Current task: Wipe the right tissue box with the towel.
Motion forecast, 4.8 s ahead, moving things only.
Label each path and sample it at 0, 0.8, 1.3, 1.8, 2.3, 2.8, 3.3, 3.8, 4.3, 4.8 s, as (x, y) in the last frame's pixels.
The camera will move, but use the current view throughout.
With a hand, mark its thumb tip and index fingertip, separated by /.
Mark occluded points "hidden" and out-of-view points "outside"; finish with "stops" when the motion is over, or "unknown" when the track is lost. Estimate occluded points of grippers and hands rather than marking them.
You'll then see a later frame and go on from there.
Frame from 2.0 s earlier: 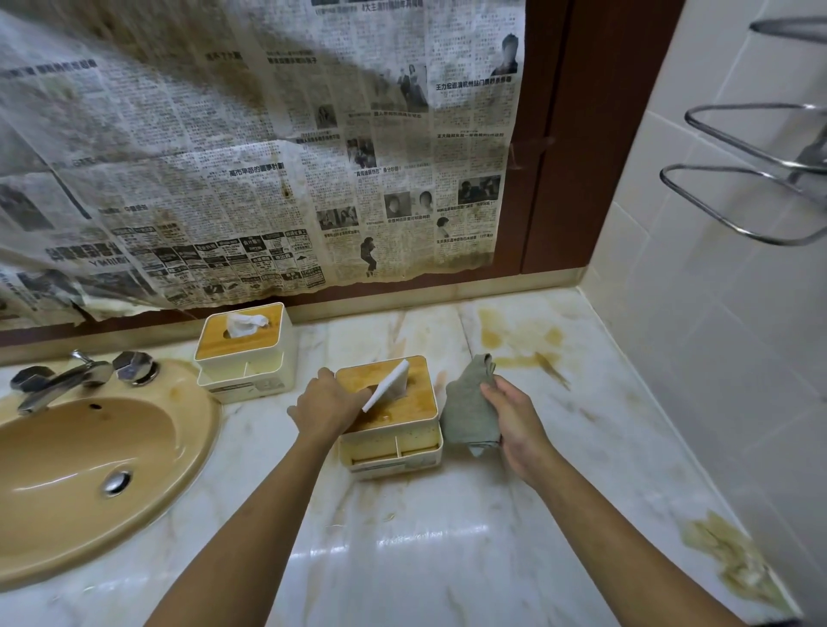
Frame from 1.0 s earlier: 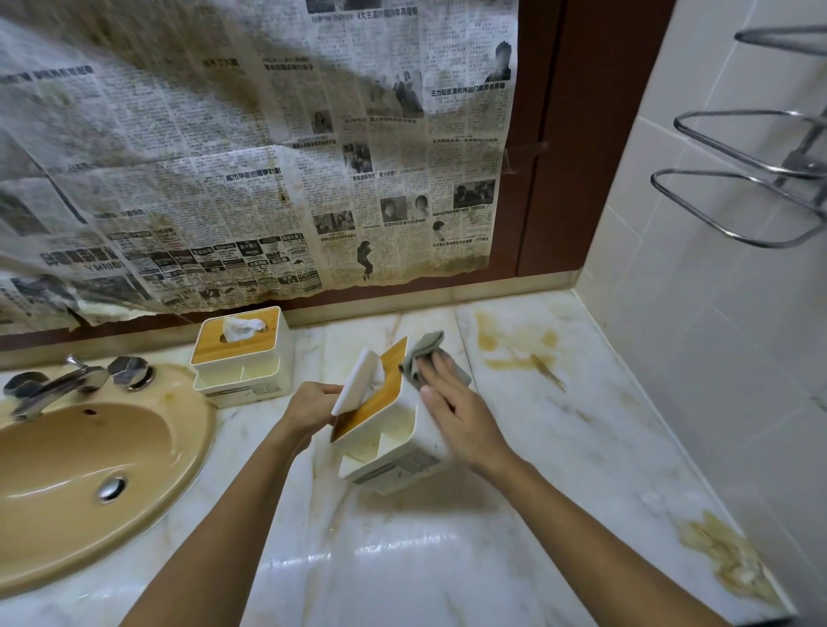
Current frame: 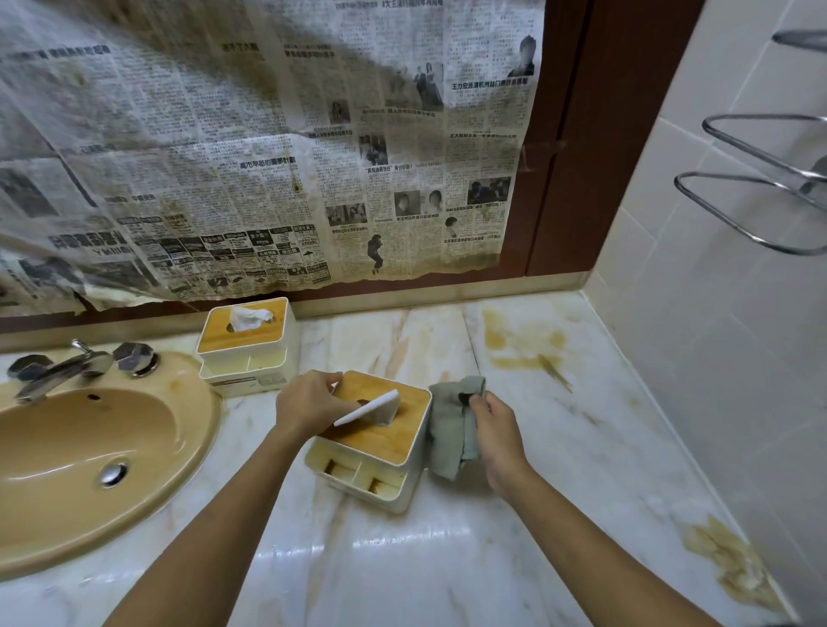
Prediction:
white tissue box with wooden lid: (372, 438) (375, 433) (368, 434) (381, 426) (381, 421) (372, 445) (366, 445) (366, 445) (370, 447) (371, 423)
gray-green towel: (454, 424) (459, 429) (472, 437) (467, 408) (440, 404) (435, 447) (465, 422) (473, 427) (474, 433) (435, 412)
left hand: (367, 402)/(343, 370) (377, 446)/(387, 419) (409, 439)/(388, 429) (363, 389)/(361, 398) (363, 405)/(374, 406) (396, 408)/(380, 437) (411, 391)/(411, 388) (388, 404)/(374, 396) (396, 418)/(378, 405) (369, 388)/(370, 379)
right hand: (473, 399)/(459, 411) (481, 403)/(464, 410) (493, 411)/(476, 417) (488, 383)/(468, 378) (448, 402)/(430, 400) (451, 420)/(429, 425) (489, 398)/(468, 404) (494, 405)/(474, 417) (493, 411)/(476, 426) (441, 420)/(426, 429)

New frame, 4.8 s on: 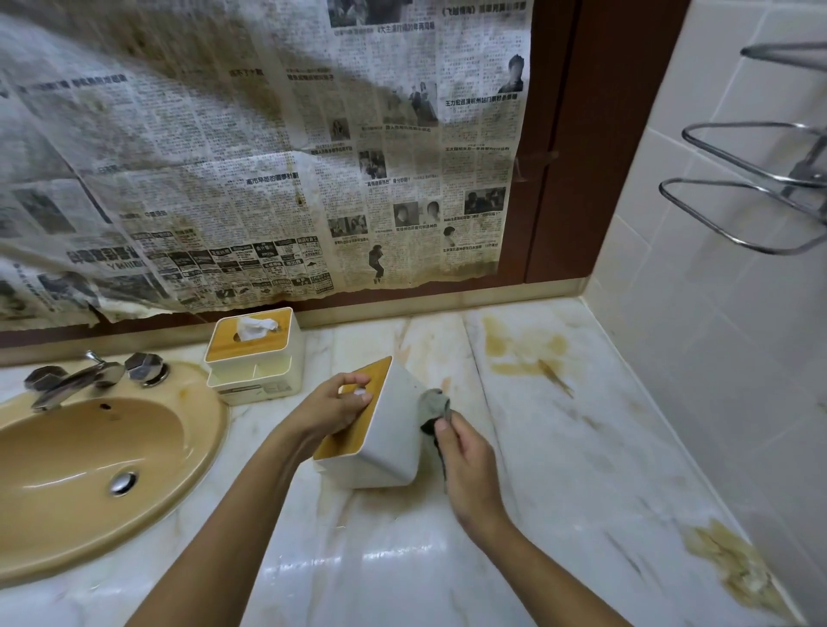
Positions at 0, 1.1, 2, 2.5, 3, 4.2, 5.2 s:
gray-green towel: (433, 414) (417, 387) (473, 398) (470, 411) (463, 414) (464, 420) (413, 394)
left hand: (371, 392)/(371, 385) (379, 378)/(384, 365) (372, 414)/(377, 401) (366, 433)/(373, 417) (336, 402)/(358, 387) (402, 410)/(376, 397) (369, 396)/(382, 363)
right hand: (439, 422)/(425, 431) (392, 429)/(383, 395) (507, 371)/(488, 374) (480, 386)/(479, 387) (471, 387)/(472, 387) (474, 391)/(472, 390) (413, 412)/(405, 399)

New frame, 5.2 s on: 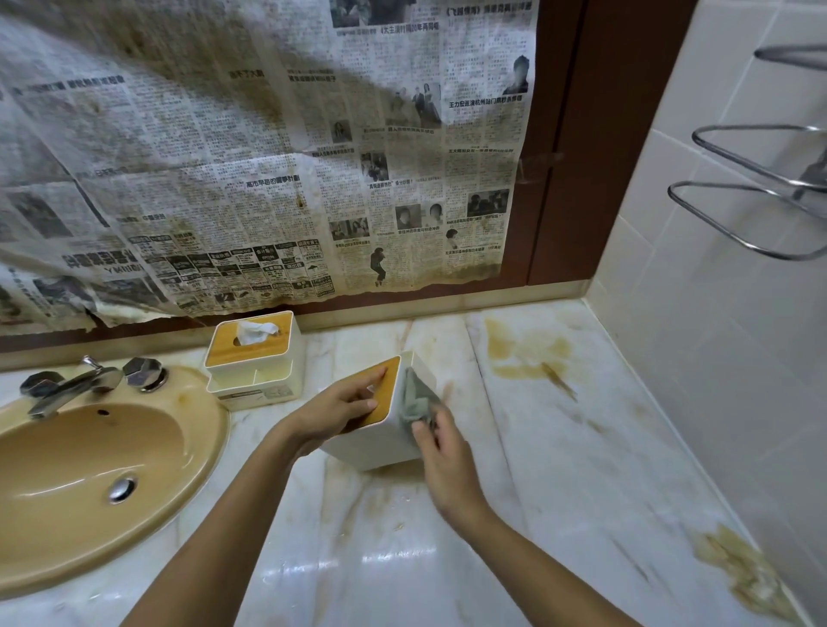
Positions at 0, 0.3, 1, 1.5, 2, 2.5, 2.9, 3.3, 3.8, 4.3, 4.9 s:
white tissue box with wooden lid: (379, 418) (379, 421) (383, 407) (382, 410) (361, 412) (366, 430) (363, 436) stops
gray-green towel: (417, 401) (433, 388) (425, 356) (419, 350) (470, 379) (470, 418) (462, 410) (464, 409) (471, 414) stops
left hand: (372, 402)/(385, 368) (377, 407)/(393, 379) (374, 396)/(388, 366) (375, 396)/(387, 364) (358, 411)/(388, 387) (349, 425)/(381, 434) (336, 436)/(357, 450) (360, 414)/(360, 418) (374, 402)/(356, 398) (337, 412)/(346, 405) (351, 405)/(353, 397)
right hand: (418, 419)/(410, 405) (412, 408)/(409, 385) (432, 370)/(423, 377) (428, 365)/(418, 368) (490, 353)/(476, 354) (494, 381)/(475, 391) (474, 398)/(466, 391) (461, 399)/(468, 385) (484, 394)/(473, 391) (486, 397)/(475, 391) (487, 400)/(476, 394)

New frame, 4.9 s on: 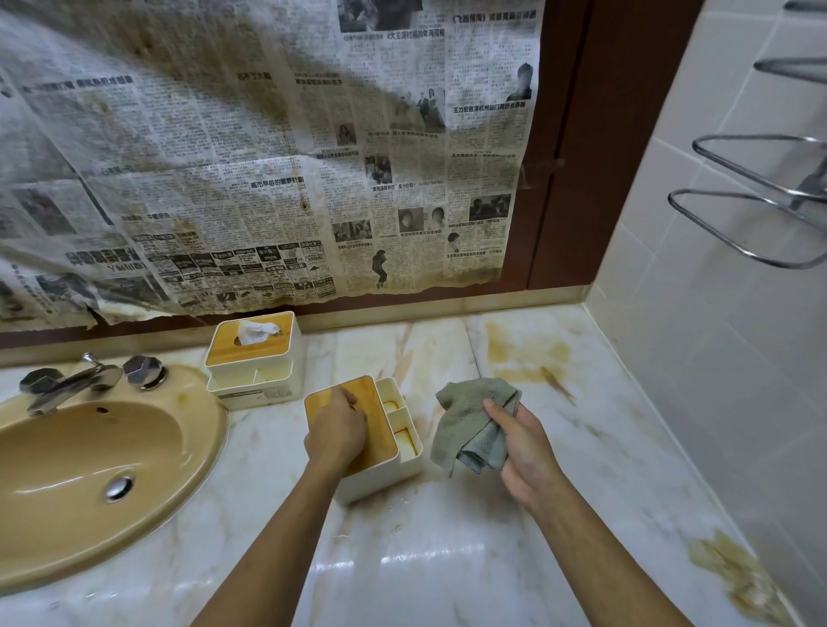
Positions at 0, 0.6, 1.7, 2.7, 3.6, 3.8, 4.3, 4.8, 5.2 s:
white tissue box with wooden lid: (363, 437) (367, 434) (370, 419) (378, 421) (373, 422) stops
gray-green towel: (472, 423) (468, 422) (421, 381) (438, 378) (467, 410) (459, 411) (417, 407) (400, 434) (396, 433)
left hand: (351, 406)/(353, 398) (349, 399)/(364, 386) (355, 393)/(373, 374) (357, 387)/(371, 370) (375, 400)/(407, 403) (375, 402)/(407, 404) (376, 375)/(394, 383) (388, 411)/(383, 404) (374, 412)/(383, 407)
right hand: (486, 403)/(476, 397) (480, 403)/(470, 396) (414, 415)/(412, 375) (448, 378)/(435, 387) (488, 387)/(473, 384) (482, 386)/(467, 382) (421, 393)/(417, 376) (407, 425)/(413, 396) (412, 414)/(413, 397)

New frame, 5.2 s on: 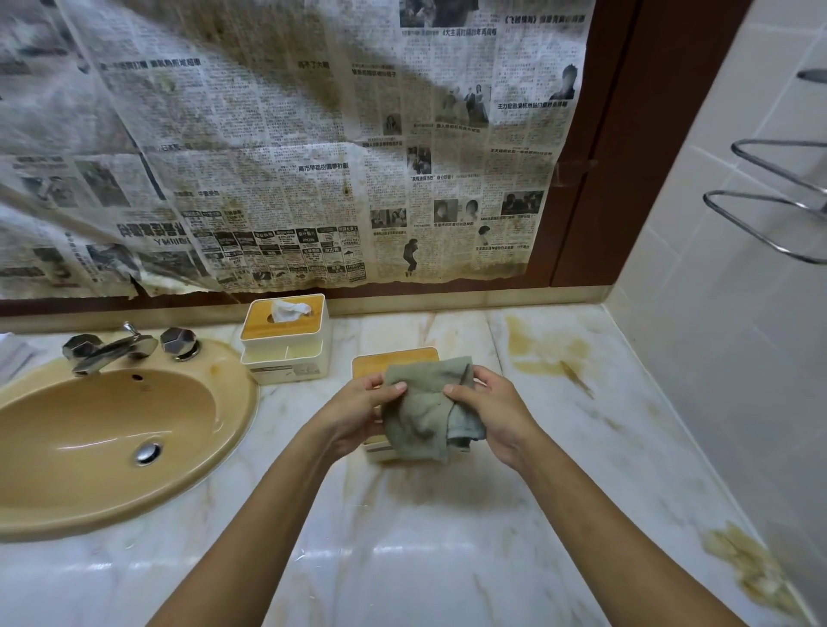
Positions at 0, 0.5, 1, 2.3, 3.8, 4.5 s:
gray-green towel: (429, 407) (418, 403) (430, 419) (376, 434) (375, 419) (371, 426)
left hand: (409, 387)/(416, 383) (384, 391)/(399, 378) (407, 424)/(410, 413) (351, 393)/(352, 368) (359, 402)/(359, 374) (358, 400)/(356, 371)
right hand: (446, 390)/(447, 375) (449, 392)/(440, 381) (436, 413)/(438, 378) (386, 442)/(376, 434) (391, 409)/(391, 405) (377, 420)/(376, 421)

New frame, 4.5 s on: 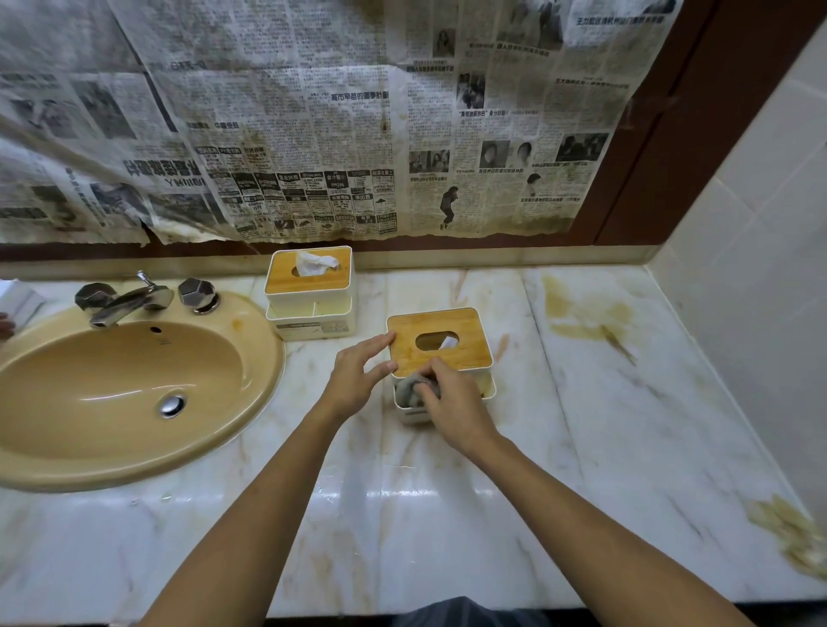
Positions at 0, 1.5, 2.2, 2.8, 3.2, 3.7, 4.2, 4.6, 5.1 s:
white tissue box with wooden lid: (441, 362) (439, 360) (440, 359) (439, 364) (441, 367) (439, 366) (440, 366) (430, 378) (438, 374)
gray-green towel: (413, 390) (467, 382) (463, 380) (495, 351) (490, 363) (478, 359) (475, 332) (475, 365) (466, 375)
left hand: (397, 362)/(393, 331) (416, 370)/(386, 330) (411, 368)/(387, 328) (409, 369)/(392, 328) (413, 353)/(393, 325) (394, 334)/(395, 315) (393, 334)/(395, 311) (402, 327)/(411, 310) (390, 335)/(405, 312)
right hand: (420, 384)/(419, 385) (477, 384)/(467, 381) (473, 372)/(467, 377) (514, 314)/(503, 317) (488, 328)/(479, 331) (480, 355)/(485, 321) (477, 323)/(482, 295) (476, 361)/(487, 327) (472, 380)/(475, 350)

